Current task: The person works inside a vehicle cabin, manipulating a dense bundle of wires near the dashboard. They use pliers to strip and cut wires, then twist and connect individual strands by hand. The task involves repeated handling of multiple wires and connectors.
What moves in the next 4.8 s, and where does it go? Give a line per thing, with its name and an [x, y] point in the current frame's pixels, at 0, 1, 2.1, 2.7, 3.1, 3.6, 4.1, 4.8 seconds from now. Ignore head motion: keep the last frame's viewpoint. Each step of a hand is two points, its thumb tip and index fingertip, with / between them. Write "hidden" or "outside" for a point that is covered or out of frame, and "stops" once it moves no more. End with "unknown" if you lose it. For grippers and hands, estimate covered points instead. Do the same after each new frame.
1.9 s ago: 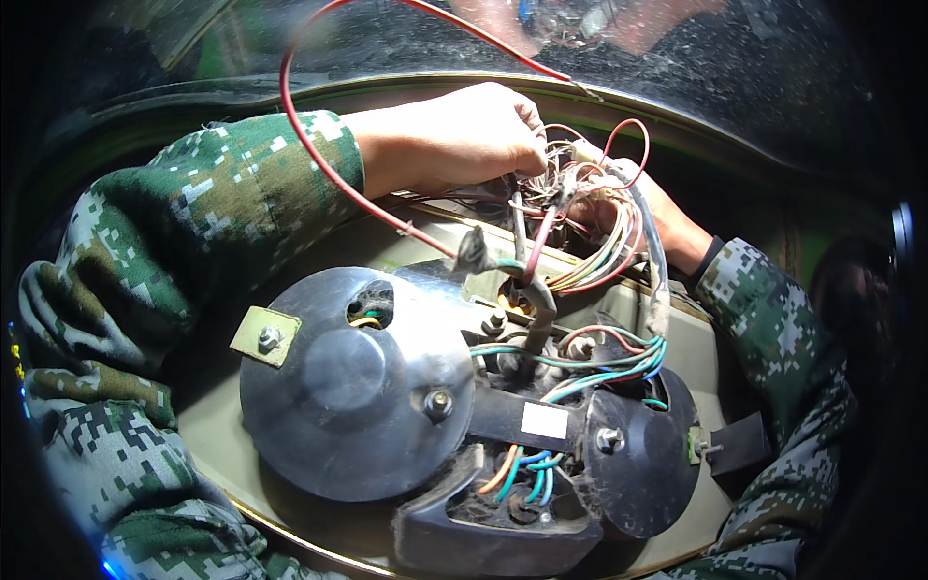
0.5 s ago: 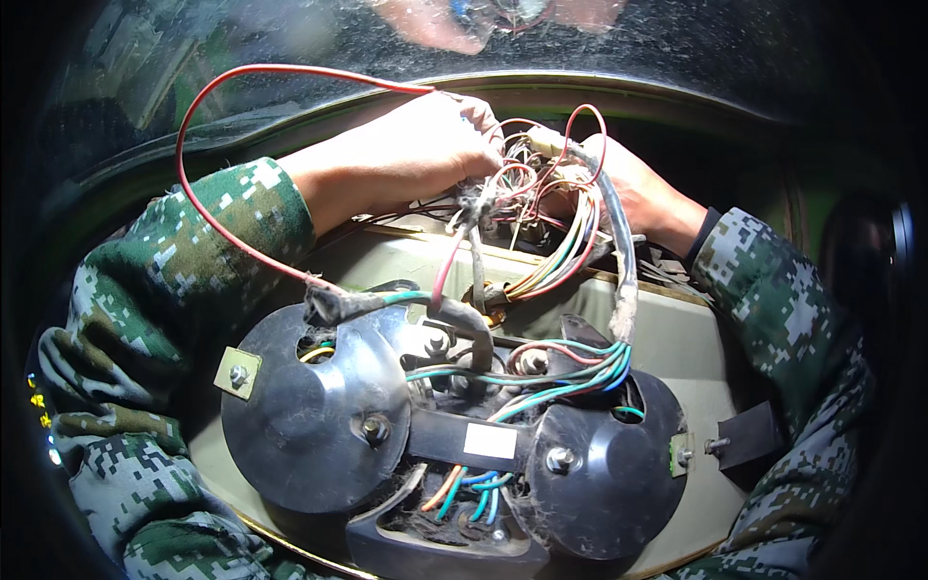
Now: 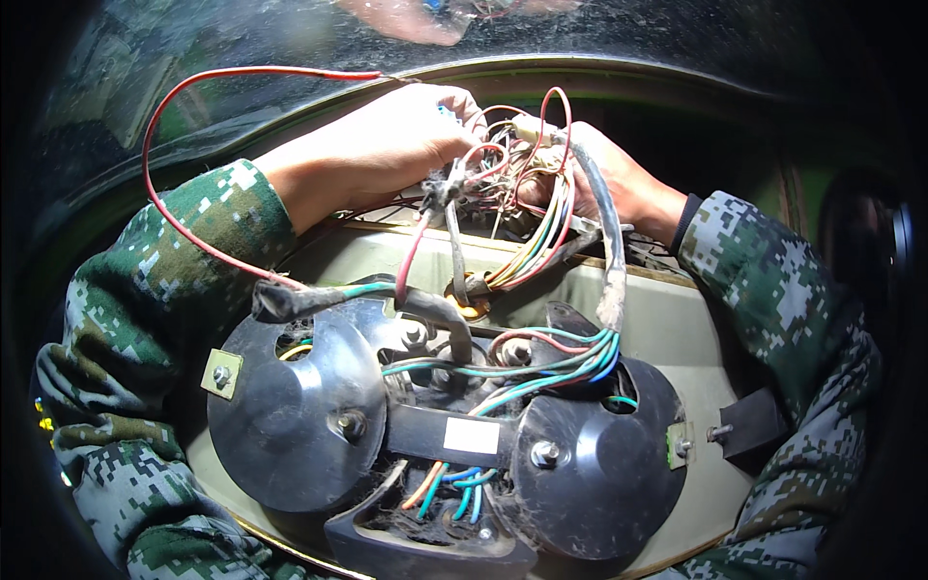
tangled bundle of multicolored wires: [515, 177] [514, 188] [517, 212] [517, 203] [522, 193] [524, 185] [513, 189] [503, 216]
left hand: [473, 167]/[472, 146] [453, 204]/[469, 185] [503, 169]/[515, 201] [501, 152]/[513, 186] [514, 138]/[502, 186] [513, 138]/[517, 106] [551, 141]/[524, 168] [505, 196]/[510, 204]
right hand: [518, 191]/[525, 197] [549, 193]/[534, 182] [544, 206]/[553, 210] [547, 212]/[539, 216] [534, 168]/[539, 194] [537, 170]/[539, 159] [544, 173]/[543, 162] [534, 164]/[528, 155]

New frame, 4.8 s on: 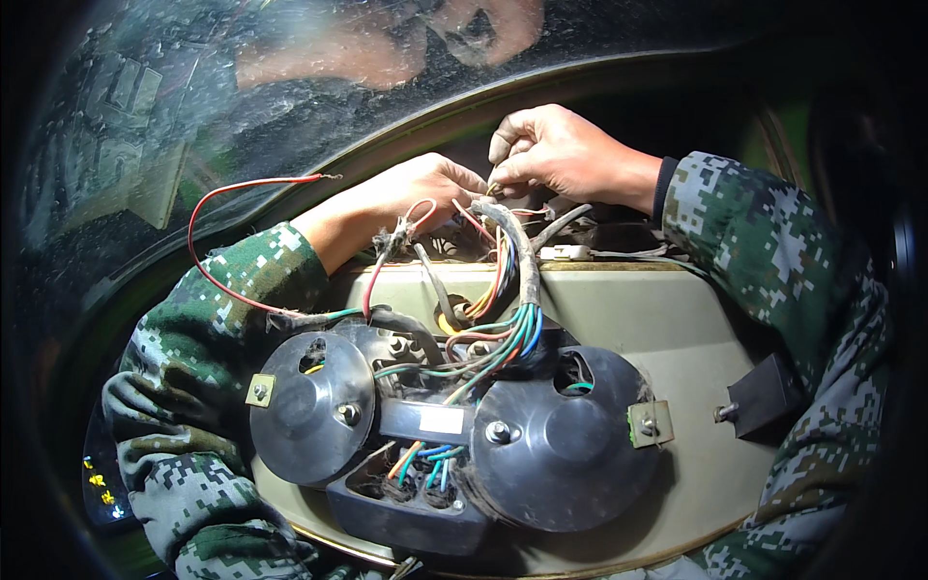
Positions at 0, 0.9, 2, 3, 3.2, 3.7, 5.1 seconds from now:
long red wire with stripped end: [194, 215] [194, 215] [194, 215] [194, 215] [194, 215] [194, 215] [411, 197]
tangled bundle of multicolored wires: [486, 225] [479, 222] [480, 212] [488, 228] [490, 225] [488, 206] [489, 213]
left hand: [484, 207]/[493, 211] [488, 204]/[486, 212] [484, 183]/[472, 198] [491, 198]/[480, 203] [486, 197]/[471, 192] [490, 186]/[479, 192] [477, 196]/[477, 204]
right hand: [501, 173]/[497, 165] [502, 192]/[498, 186] [484, 181]/[496, 166] [554, 157]/[557, 159] [556, 158]/[553, 152] [505, 168]/[493, 163] [492, 162]/[493, 150]

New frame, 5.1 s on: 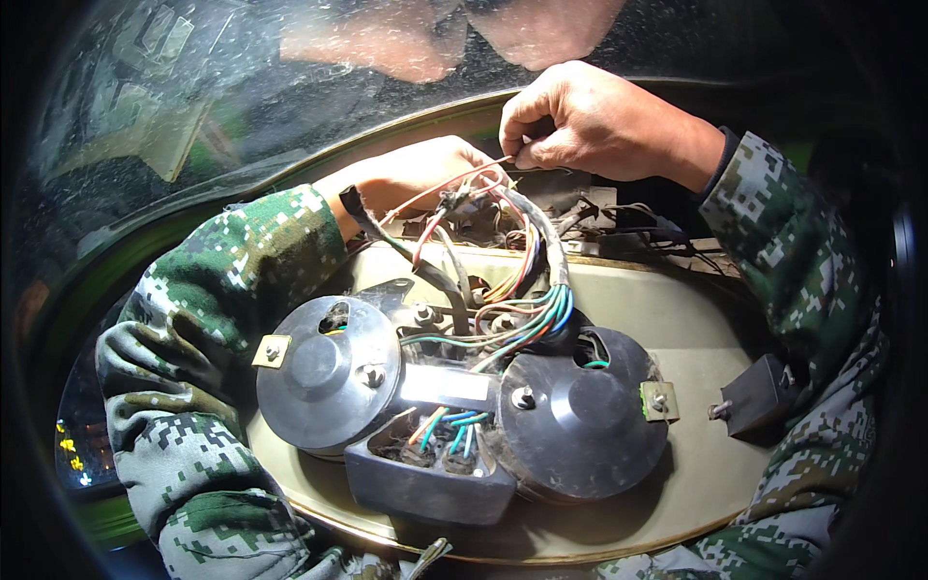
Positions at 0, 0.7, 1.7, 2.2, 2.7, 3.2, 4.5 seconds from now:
long red wire with stripped end: [442, 184] [446, 182] [448, 185] [451, 190] [420, 141] [321, 94] [321, 94]
left hand: [502, 193]/[500, 201] [505, 192]/[509, 199] [512, 192]/[503, 208] [517, 186]/[509, 206] [503, 189]/[503, 205] [495, 193]/[509, 201] [484, 178]/[473, 191]
right hand: [523, 159]/[524, 149] [521, 171]/[521, 163] [521, 181]/[519, 172] [518, 183]/[523, 172] [508, 131]/[508, 126] [560, 165]/[538, 153] [519, 175]/[528, 167]

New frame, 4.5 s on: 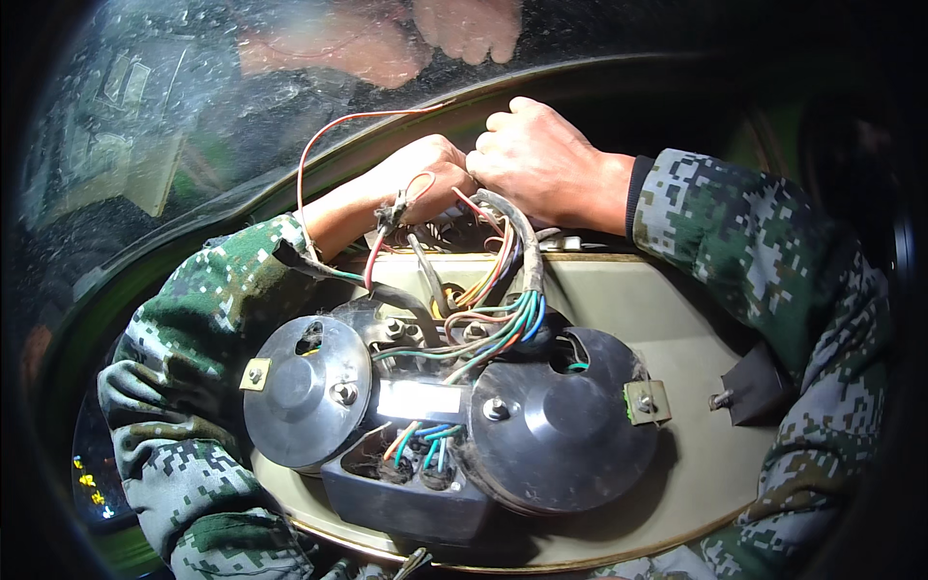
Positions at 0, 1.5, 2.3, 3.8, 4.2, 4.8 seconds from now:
tangled bundle of multicolored wires: [486, 217] [454, 208] [455, 204] hidden hidden hidden
left hand: [465, 194]/[455, 208] [450, 186]/[460, 191] [429, 189]/[459, 188] [325, 307]/[314, 211] [349, 542]/[332, 484] [468, 392]/[471, 364]
right hand: [500, 186]/[509, 177] [474, 167]/[465, 168] [475, 155]/[469, 151] [561, 122]/[529, 96] [790, 232]/[768, 158] [659, 196]/[648, 191]

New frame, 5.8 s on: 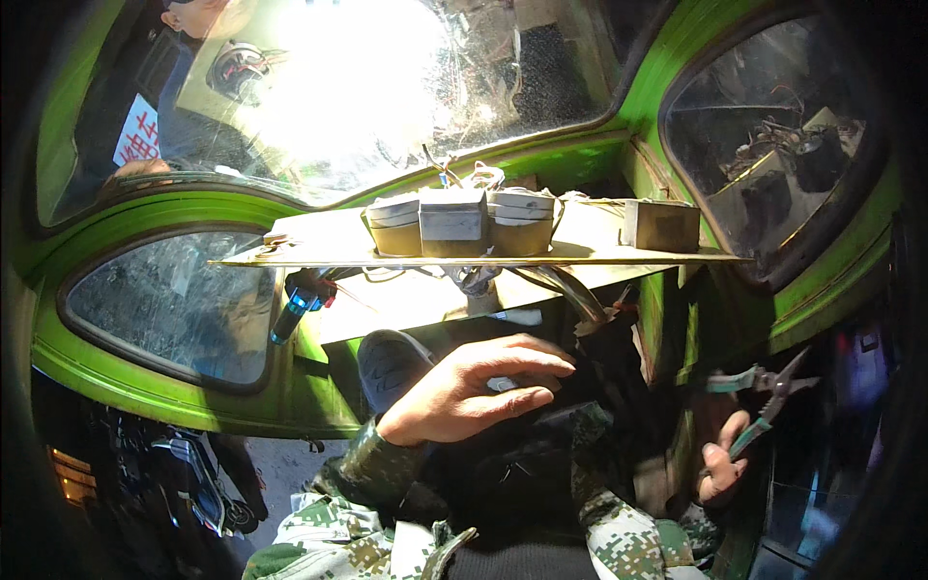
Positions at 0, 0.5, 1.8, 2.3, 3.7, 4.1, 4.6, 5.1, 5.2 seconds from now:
green-handled cutting pliers: [768, 397] [707, 158] [539, 151] [530, 142] [477, 102] [472, 92] [503, 105] [526, 104] [524, 105]
tangled bundle of multicolored wires: hidden hidden [477, 199] [473, 191] [461, 179] [459, 182] [463, 167] [450, 175] [448, 171]
white connector with red and yellow leads: [539, 265] [539, 265] [539, 265] [539, 265] [504, 155] [498, 147] [514, 148] [505, 169] [503, 167]
left hand: [543, 399]/[568, 368] [390, 226]/[412, 184] [485, 169]/[461, 190] [466, 173]/[466, 181] [465, 144]/[468, 159] [463, 154]/[479, 165] [472, 142]/[469, 163] [469, 161]/[457, 159] [469, 161]/[463, 156]
right hand: [710, 451]/[728, 422] [682, 238]/[715, 156] [573, 143]/[582, 135] [575, 145]/[571, 137] [521, 125]/[501, 122] [519, 115]/[508, 115] [541, 104]/[549, 111] [536, 116]/[573, 122] [536, 117]/[570, 124]

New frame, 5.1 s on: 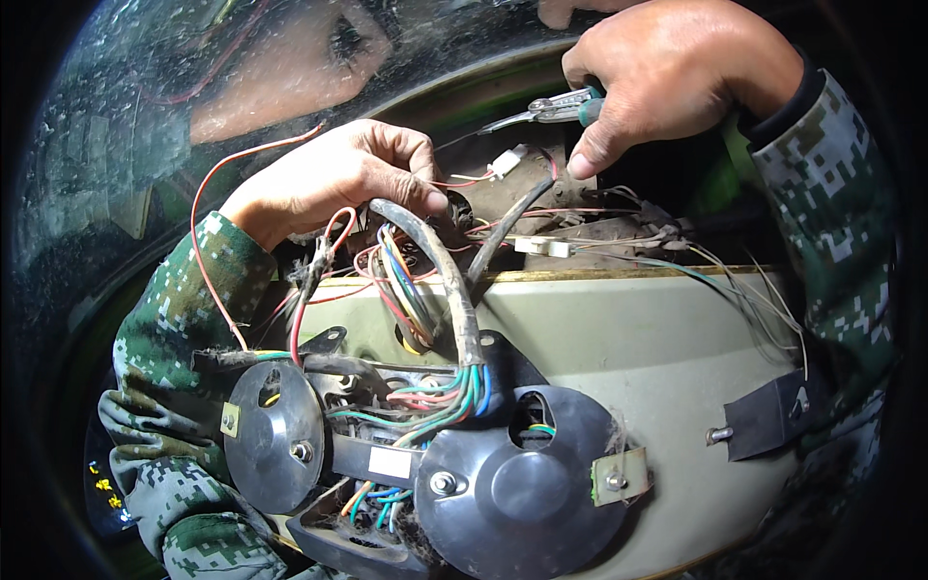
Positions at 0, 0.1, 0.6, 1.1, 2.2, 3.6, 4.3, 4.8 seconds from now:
green-handled cutting pliers: [558, 109] [551, 109] [481, 97] [566, 114] [573, 130] [485, 127] [483, 107] [466, 113]
tangled bundle of multicolored wires: [406, 239] [401, 240] [393, 243] [395, 235] [424, 244] [438, 213] [440, 196] [413, 207]
white connector with red and yellow leads: [508, 161] [504, 159] [497, 154] [502, 137] [513, 177] [520, 183] [523, 167] [502, 184]
left hand: [439, 204]/[417, 199] [437, 212]/[427, 195] [417, 224]/[453, 210] [419, 202]/[443, 193] [465, 203]/[462, 214] [469, 194]/[474, 190] [490, 152]/[496, 140] [475, 183]/[469, 187]
right hand: [579, 168]/[650, 159] [580, 169]/[643, 159] [534, 134]/[536, 110] [604, 158]/[601, 111] [608, 176]/[597, 131] [493, 163]/[484, 148] [506, 147]/[484, 124] [498, 152]/[475, 128]

